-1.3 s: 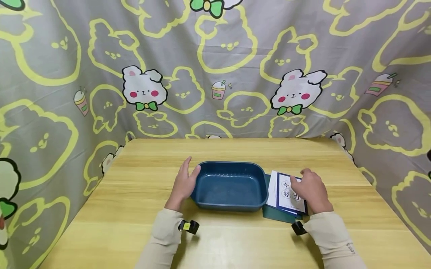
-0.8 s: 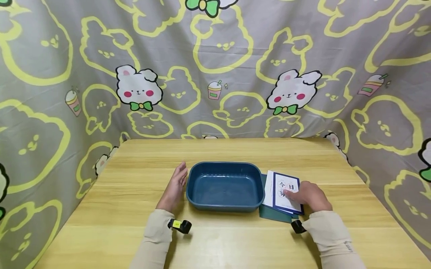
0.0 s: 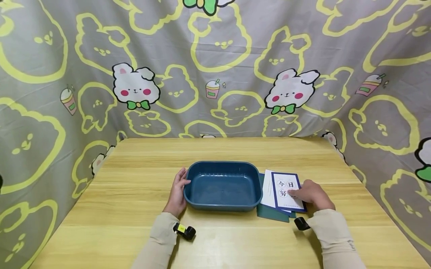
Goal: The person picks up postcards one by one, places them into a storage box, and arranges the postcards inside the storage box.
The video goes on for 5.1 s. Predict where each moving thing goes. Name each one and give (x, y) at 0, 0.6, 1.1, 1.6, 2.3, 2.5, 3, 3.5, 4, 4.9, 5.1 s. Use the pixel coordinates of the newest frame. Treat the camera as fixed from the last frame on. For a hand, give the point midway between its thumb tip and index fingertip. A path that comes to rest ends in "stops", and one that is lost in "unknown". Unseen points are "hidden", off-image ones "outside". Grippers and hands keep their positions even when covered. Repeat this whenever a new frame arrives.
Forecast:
white postcard with blue border: (288, 191) (289, 188) (285, 176) (275, 167) (248, 167) (243, 168) (236, 174) (229, 181) (225, 184) (222, 186) (222, 190)
right hand: (298, 194) (300, 182) (295, 168) (283, 158) (255, 155) (249, 157) (239, 164) (232, 171) (227, 175) (222, 173) (223, 173)

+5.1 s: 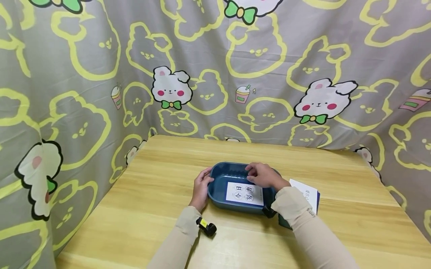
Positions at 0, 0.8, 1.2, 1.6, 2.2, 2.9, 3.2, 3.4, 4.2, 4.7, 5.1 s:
white postcard with gray text: (304, 197) (304, 197) (304, 197) (314, 196) (321, 195) (323, 191) (323, 188) (323, 185) (320, 177) (312, 173) (307, 171)
right hand: (247, 176) (275, 164) (299, 171) (315, 194) (323, 200) (319, 196) (325, 189) (328, 185) (326, 176) (317, 171) (306, 170)

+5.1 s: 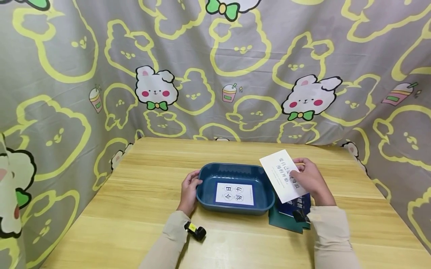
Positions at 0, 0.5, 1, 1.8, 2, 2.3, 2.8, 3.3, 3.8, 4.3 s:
white postcard with gray text: (285, 176) (274, 176) (265, 173) (251, 178) (249, 179) (246, 182) (240, 184) (237, 190) stops
right hand: (294, 168) (283, 167) (273, 163) (257, 167) (255, 169) (250, 171) (244, 173) (239, 180) (240, 185) (239, 189)

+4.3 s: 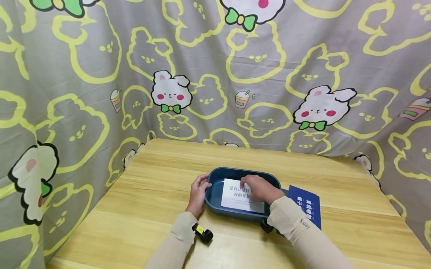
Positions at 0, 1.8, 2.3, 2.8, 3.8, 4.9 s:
blue postcard with large white characters: (305, 205) (305, 205) (312, 207) (314, 208) (323, 202) (323, 191)
right hand: (249, 194) (298, 182) (315, 205) (317, 208) (321, 199) (326, 184)

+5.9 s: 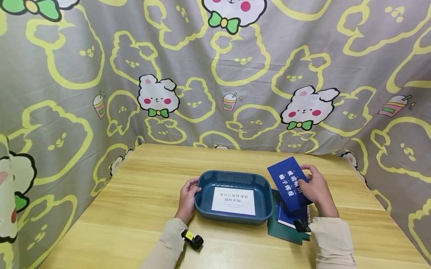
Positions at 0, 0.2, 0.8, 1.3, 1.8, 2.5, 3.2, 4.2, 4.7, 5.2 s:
blue postcard with large white characters: (292, 183) (290, 182) (280, 181) (271, 179) (262, 178) (250, 186) (242, 191) (235, 198) stops
right hand: (302, 175) (300, 173) (290, 169) (280, 168) (272, 168) (258, 175) (249, 182) (238, 191) (234, 198) (233, 200)

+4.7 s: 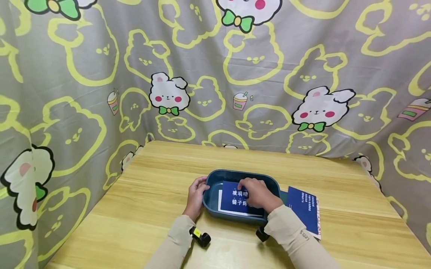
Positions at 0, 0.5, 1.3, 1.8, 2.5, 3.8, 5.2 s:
blue postcard with small white text: (303, 208) (303, 208) (303, 208) (303, 208) (303, 208) (310, 203) (311, 190)
right hand: (243, 198) (242, 199) (258, 181) (296, 178) (312, 206) (320, 201) (321, 187)

